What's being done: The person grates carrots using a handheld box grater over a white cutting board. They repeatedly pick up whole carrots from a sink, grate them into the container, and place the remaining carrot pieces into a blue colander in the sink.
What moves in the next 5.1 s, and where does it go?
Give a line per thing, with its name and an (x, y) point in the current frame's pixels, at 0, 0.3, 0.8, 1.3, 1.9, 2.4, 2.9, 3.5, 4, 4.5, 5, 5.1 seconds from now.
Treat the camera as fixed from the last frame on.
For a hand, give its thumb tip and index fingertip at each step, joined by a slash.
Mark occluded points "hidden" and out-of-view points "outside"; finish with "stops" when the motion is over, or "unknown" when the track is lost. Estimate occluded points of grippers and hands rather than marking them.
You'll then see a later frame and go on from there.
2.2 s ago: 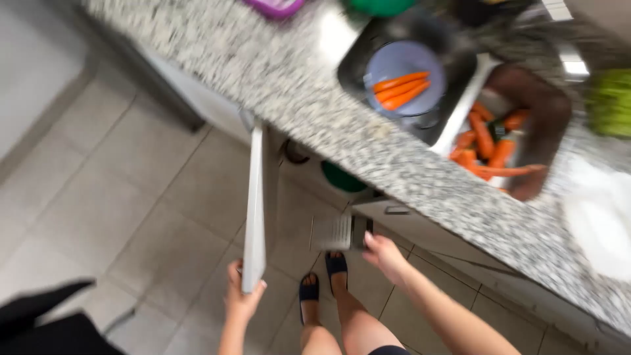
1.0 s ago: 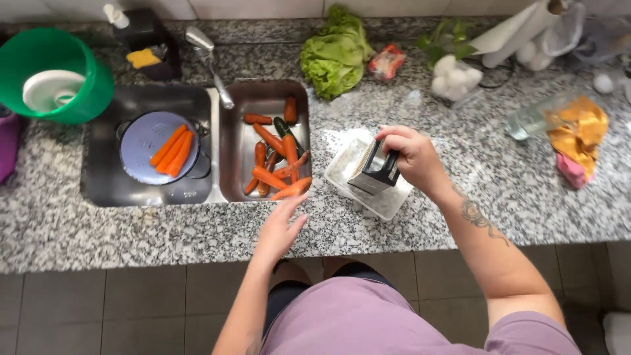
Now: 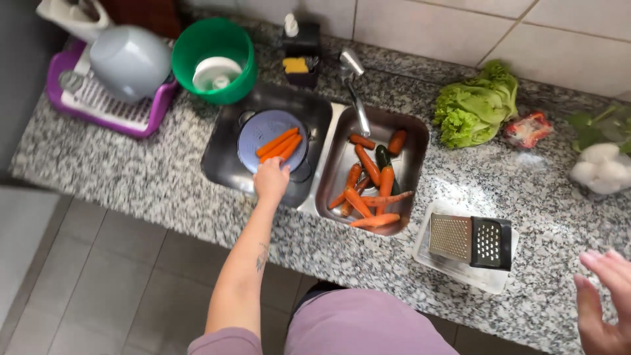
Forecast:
peeled carrot: (288, 151) (287, 149) (281, 151) (516, 326) (560, 271) (544, 256) (540, 260) (542, 265) (524, 252) (536, 276) (535, 255) (550, 253)
left hand: (289, 166)/(282, 162) (286, 143)/(277, 136) (287, 155)/(286, 144) (433, 273)/(447, 233) (524, 287)/(527, 255) (525, 287)/(532, 254) (516, 284)/(523, 252) (509, 282)/(517, 252) (506, 282)/(515, 252) (508, 283)/(518, 252) (511, 280)/(497, 248) (501, 279)/(486, 249)

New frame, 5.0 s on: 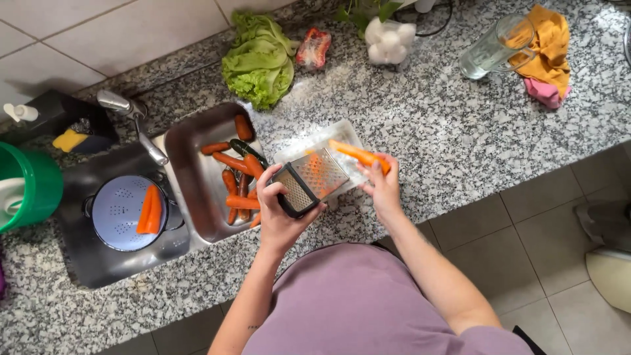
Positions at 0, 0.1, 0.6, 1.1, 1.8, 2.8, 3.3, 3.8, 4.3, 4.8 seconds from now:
metal box grater with black handle: (307, 182) (303, 184) (293, 191) stops
peeled carrot: (360, 156) (365, 148) (323, 167) (319, 167) (319, 167) (314, 179) (317, 169) (327, 174) (333, 160) (324, 178)
left hand: (322, 204)/(286, 192) (318, 208)/(280, 198) (312, 209)/(277, 203) stops
right hand: (377, 159)/(378, 155) (377, 154)/(380, 146) (321, 171)/(326, 158) (311, 169)/(317, 161) (314, 170)/(321, 163) (311, 178)/(317, 172) (310, 171)/(318, 168) (314, 172)/(328, 164) (319, 166)/(332, 158) (311, 173)/(324, 165)

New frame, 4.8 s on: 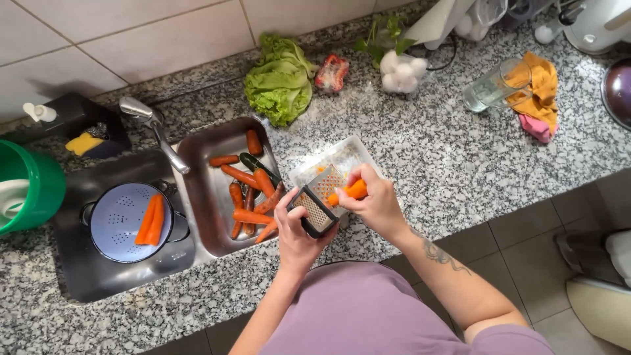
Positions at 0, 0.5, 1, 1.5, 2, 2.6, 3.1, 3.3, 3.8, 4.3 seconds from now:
metal box grater with black handle: (318, 202) (321, 202) (317, 205) (319, 202) (317, 202) (318, 189) (312, 185) (314, 185) (321, 182) (320, 184)
peeled carrot: (348, 192) (358, 179) (347, 195) (357, 177) (339, 185) (332, 167) (337, 153) (340, 151) (338, 164) (357, 155)
left hand: (335, 220)/(304, 214) (337, 221)/(306, 215) (334, 222)/(302, 219) (335, 222)/(303, 218) (335, 221)/(303, 217) (333, 207)/(302, 199) (330, 207)/(299, 198) (329, 207)/(300, 198) (336, 202)/(305, 196) (336, 203)/(305, 197)
right hand: (336, 186)/(349, 180) (345, 182)/(355, 175) (336, 191)/(348, 183) (344, 182)/(354, 176) (329, 184)/(341, 178) (321, 163)/(335, 157) (323, 157)/(335, 150) (323, 155)/(334, 150) (326, 162)/(338, 155) (335, 162)/(346, 156)

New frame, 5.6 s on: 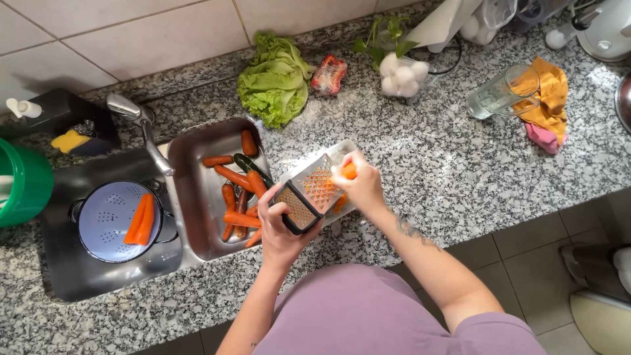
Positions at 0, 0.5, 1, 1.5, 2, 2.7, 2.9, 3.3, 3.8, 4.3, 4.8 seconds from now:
peeled carrot: (346, 173) (330, 185) (341, 167) (322, 181) (333, 162) (340, 166) (326, 182) (339, 171) (343, 180) (347, 179) (333, 191)
right hand: (330, 178)/(341, 172) (315, 178)/(328, 174) (325, 168)/(336, 165) (310, 174)/(322, 171) (318, 169)/(330, 162) (326, 174)/(337, 166) (314, 178)/(324, 176) (325, 182)/(336, 174) (332, 180)/(339, 182) (332, 177)/(339, 183) (320, 182)/(329, 185)

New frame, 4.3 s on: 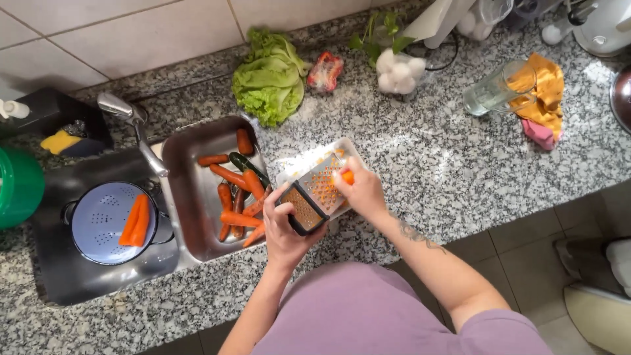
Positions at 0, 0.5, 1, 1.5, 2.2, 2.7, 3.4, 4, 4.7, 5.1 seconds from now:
peeled carrot: (345, 178) (332, 191) (347, 175) (343, 176) (325, 178) (330, 170) (321, 173) (335, 173) (327, 186) (327, 183)
right hand: (330, 177)/(337, 183) (318, 182)/(327, 185) (330, 172)/(338, 176) (337, 174)/(343, 175) (317, 174)/(325, 176) (324, 169)/(330, 173) (316, 170)/(323, 172) (318, 177)/(327, 178) stops

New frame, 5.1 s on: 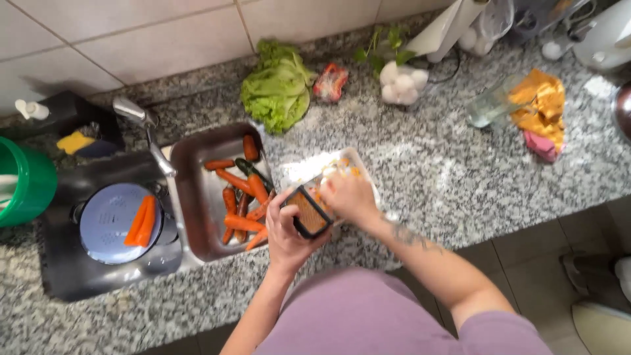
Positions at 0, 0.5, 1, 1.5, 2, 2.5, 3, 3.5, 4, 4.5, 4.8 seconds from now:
peeled carrot: (328, 185) (329, 193) (347, 174) (330, 188) (338, 175) (331, 167) (317, 183) (336, 177) (326, 189) (343, 181) (343, 183)
right hand: (320, 183)/(329, 184) (323, 180)/(336, 190) (340, 182)/(349, 183) (323, 181)/(330, 187) (328, 176)/(335, 181) (321, 172)/(329, 177) (310, 179)/(323, 182) (327, 181)/(335, 177) (322, 182)/(335, 188) (338, 180)/(340, 178) (341, 180)/(344, 184)

